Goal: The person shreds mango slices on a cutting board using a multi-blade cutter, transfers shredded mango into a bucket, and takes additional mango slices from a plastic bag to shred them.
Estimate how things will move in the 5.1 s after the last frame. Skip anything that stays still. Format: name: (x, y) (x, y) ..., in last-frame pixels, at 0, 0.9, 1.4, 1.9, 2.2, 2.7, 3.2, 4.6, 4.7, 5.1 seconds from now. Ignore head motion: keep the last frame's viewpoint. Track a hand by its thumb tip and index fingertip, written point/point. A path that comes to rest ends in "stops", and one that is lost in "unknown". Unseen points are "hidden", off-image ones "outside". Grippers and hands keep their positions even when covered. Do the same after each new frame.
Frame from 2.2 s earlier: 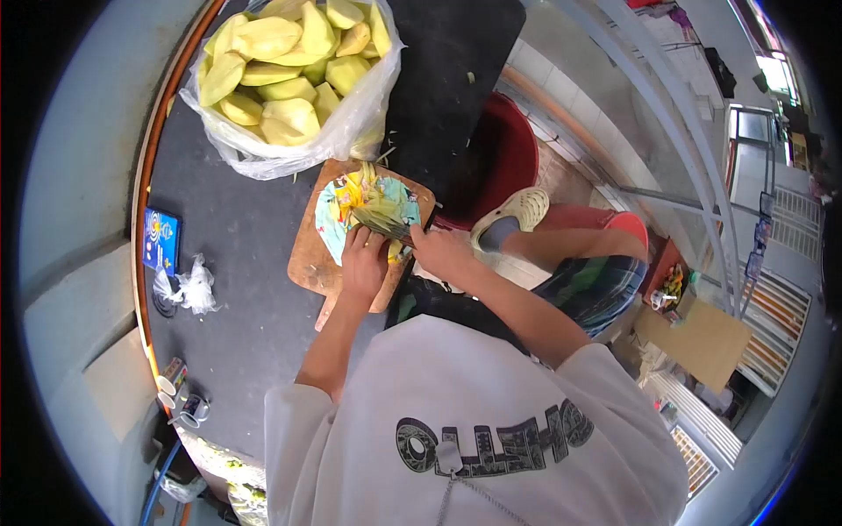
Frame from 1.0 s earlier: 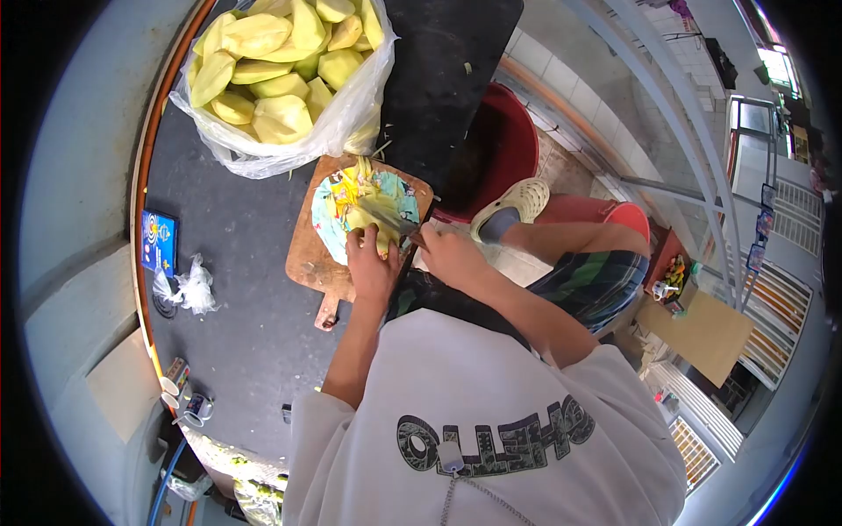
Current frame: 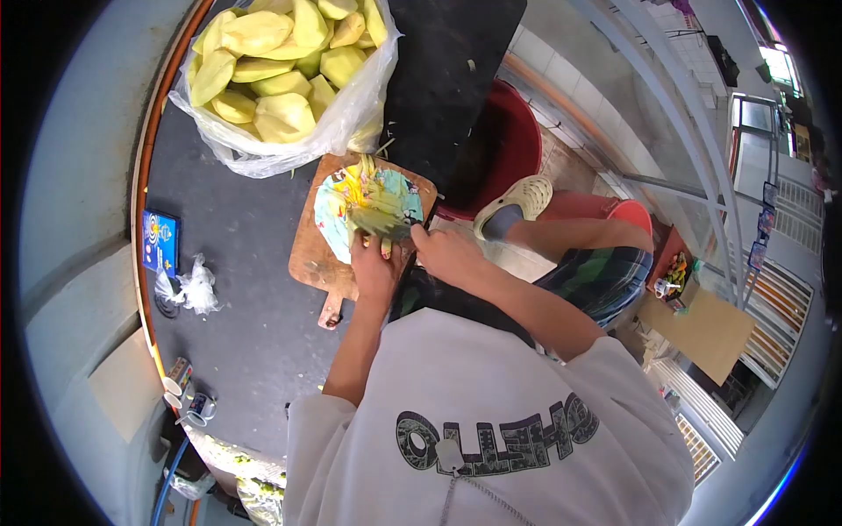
multi-blade cutter: (385, 226) (380, 234) (382, 228) (387, 234) (385, 236) (385, 234) (389, 240) (389, 242) (387, 240) (392, 249)
left hand: (396, 246)/(382, 230) (396, 248)/(386, 233) (394, 246)/(385, 229) (396, 253)/(386, 240) (395, 250)/(386, 235) (391, 254)/(384, 240) (391, 254)/(385, 246) stops
right hand: (424, 248)/(425, 239) (419, 255)/(423, 243) (424, 245)/(422, 235) (423, 255)/(424, 247) (424, 259)/(424, 249) (418, 262)/(421, 243) (423, 267)/(427, 250) (418, 267)/(423, 248) (417, 265)/(420, 245) (424, 275)/(429, 258)

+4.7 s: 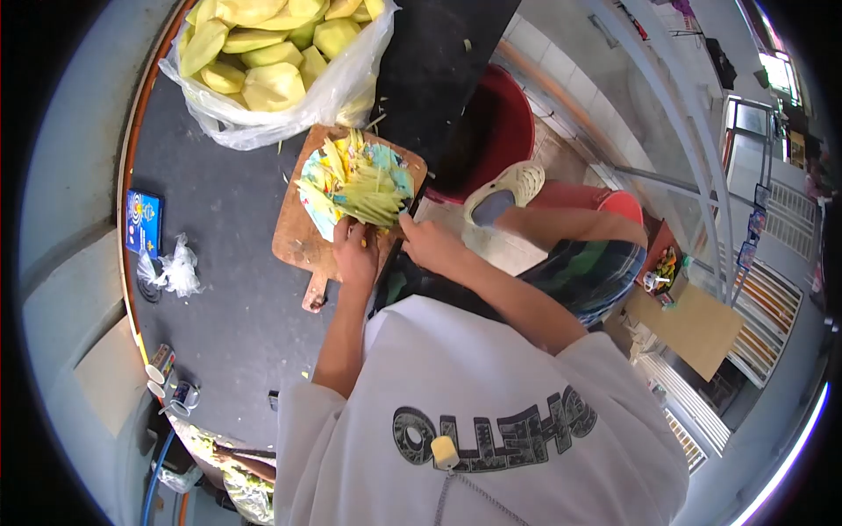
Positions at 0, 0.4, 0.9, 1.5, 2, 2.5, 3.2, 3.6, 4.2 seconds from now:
multi-blade cutter: (375, 218) (379, 227) (375, 224) (375, 229) (375, 229) (374, 228) (370, 230) (416, 188) (430, 184)
left hand: (371, 228)/(367, 222) (371, 236)/(370, 225) (368, 229)/(368, 221) (367, 234)/(365, 225) (363, 231)/(362, 223) (365, 231)/(360, 223) (357, 235)/(354, 226) (328, 216)/(311, 209) (357, 219)/(342, 199)
right hand: (405, 244)/(409, 224) (412, 255)/(418, 237) (403, 249)/(408, 230) (406, 253)/(410, 235) (400, 254)/(405, 236) (398, 255)/(402, 237) (395, 249)/(401, 235) (423, 221)/(433, 215) (431, 220)/(437, 216)

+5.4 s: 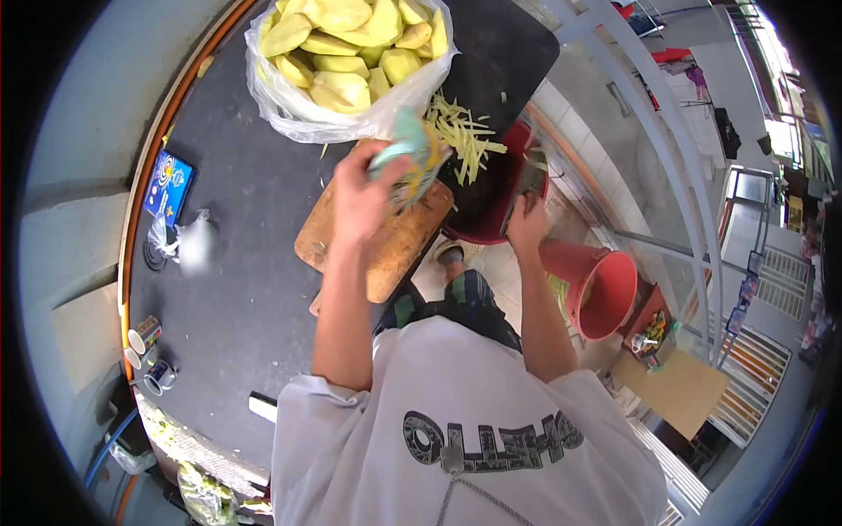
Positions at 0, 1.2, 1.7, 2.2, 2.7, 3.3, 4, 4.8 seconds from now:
multi-blade cutter: (531, 180) (537, 195) (527, 179) (524, 179) (522, 179) (445, 221) (409, 224) (414, 227)
colorful cartoon-print cloth pad: (408, 158) (393, 204) stops
peeled mango piece: (339, 92) (339, 92) (339, 92) (347, 66) (338, 86) (343, 73) (385, 212) (391, 213)
left hand: (405, 161)/(399, 148) (360, 234)/(349, 231) (365, 153)/(354, 147) (365, 85)/(339, 80) (318, 111)/(307, 100) (364, 84)/(325, 73) (398, 224)/(375, 201) (400, 227)/(379, 204)
right hand: (521, 196)/(527, 198) (535, 222)/(545, 209) (529, 203)/(537, 204) (531, 207)/(537, 208) (527, 208)/(533, 205) (454, 244)/(463, 232) (422, 253)/(430, 244) (428, 254)/(440, 246)

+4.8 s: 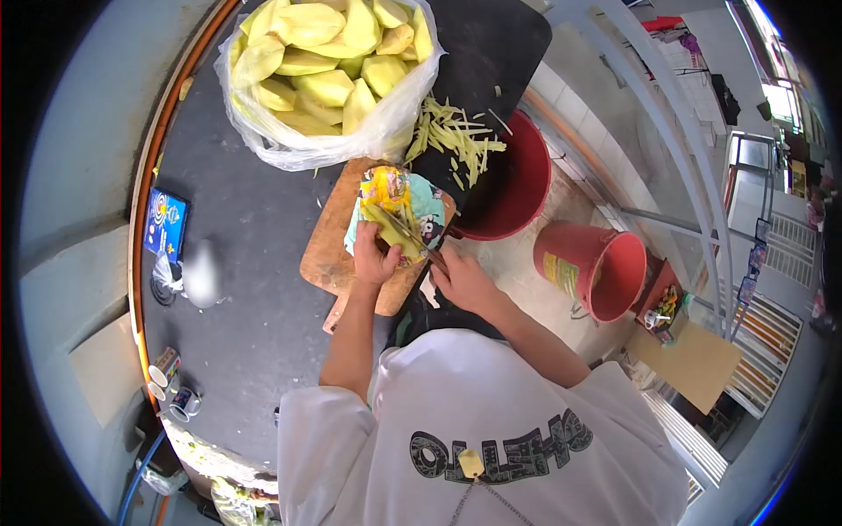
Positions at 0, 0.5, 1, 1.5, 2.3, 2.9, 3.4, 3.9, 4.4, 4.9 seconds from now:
right hand: (434, 269)/(445, 260) (435, 277)/(449, 265) (435, 264)/(444, 254) (442, 279)/(451, 262) (442, 279)/(450, 263) (440, 276)/(448, 260) (438, 273)/(444, 256) (433, 268)/(437, 250) (443, 287)/(450, 272) (434, 273)/(439, 256)

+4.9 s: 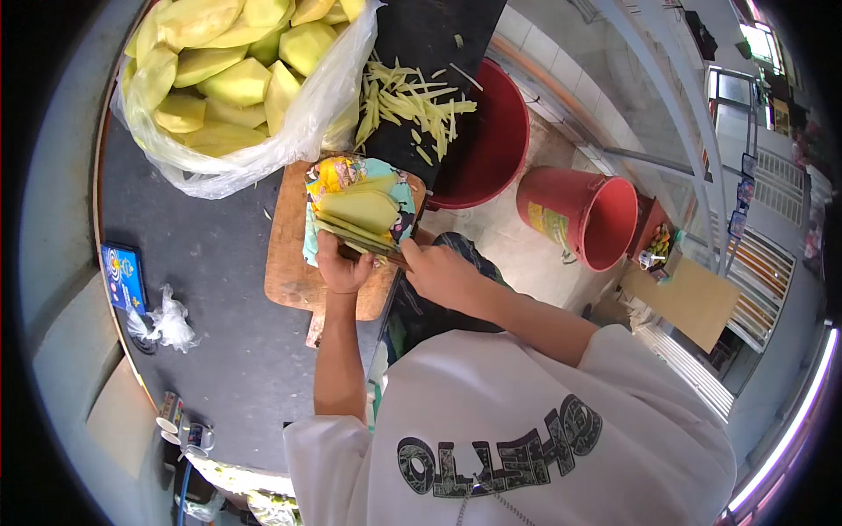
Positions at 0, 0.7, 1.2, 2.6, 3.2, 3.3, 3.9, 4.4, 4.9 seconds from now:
multi-blade cutter: (370, 245) (376, 265) (375, 262) (380, 259) (380, 259) (378, 260) (382, 259) (381, 264) (373, 260)
right hand: (412, 274)/(414, 254) (428, 299)/(430, 277) (424, 294)/(425, 272) (421, 287)/(421, 269) (425, 297)/(426, 279) (424, 297)/(424, 279) (419, 293)/(422, 277) (419, 295)/(420, 278) (409, 294)/(410, 275)

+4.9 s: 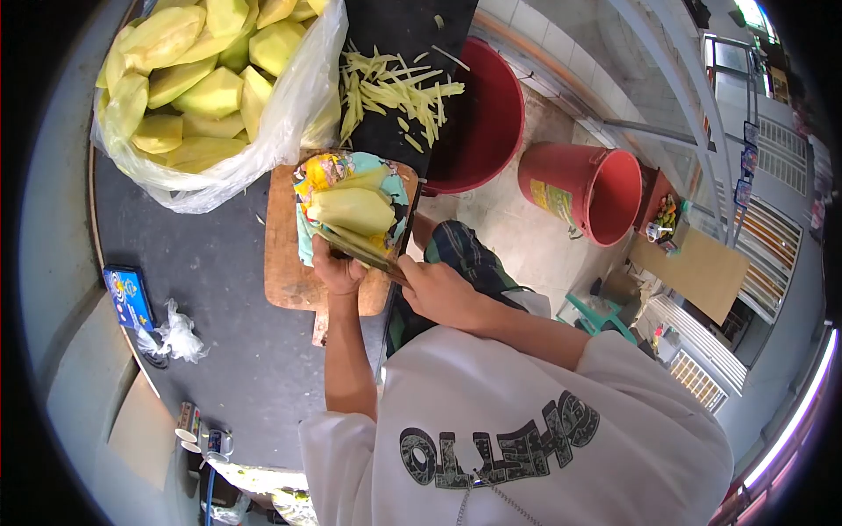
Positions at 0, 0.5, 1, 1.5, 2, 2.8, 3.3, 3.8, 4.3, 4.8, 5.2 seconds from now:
multi-blade cutter: (368, 256) (368, 254) (368, 241) (409, 213) (454, 214) (451, 189) (383, 199) (365, 204) (355, 219) (360, 215) (360, 213)
left hand: (368, 254)/(337, 225) (366, 252)/(340, 234) (361, 243)/(334, 230) (371, 210)/(326, 207) (401, 212)/(357, 176) (403, 224)/(383, 199) (375, 261)/(354, 241) (379, 247)/(362, 223) stops
right hand: (408, 288)/(407, 268) (404, 285)/(403, 267) (397, 266)/(398, 240) (436, 250)/(440, 231) (481, 256)/(488, 240) (480, 226)/(479, 205) (425, 225)/(427, 206) (416, 218)/(416, 204) (411, 220)/(409, 208) (415, 218)/(414, 207) (411, 217)/(407, 207)

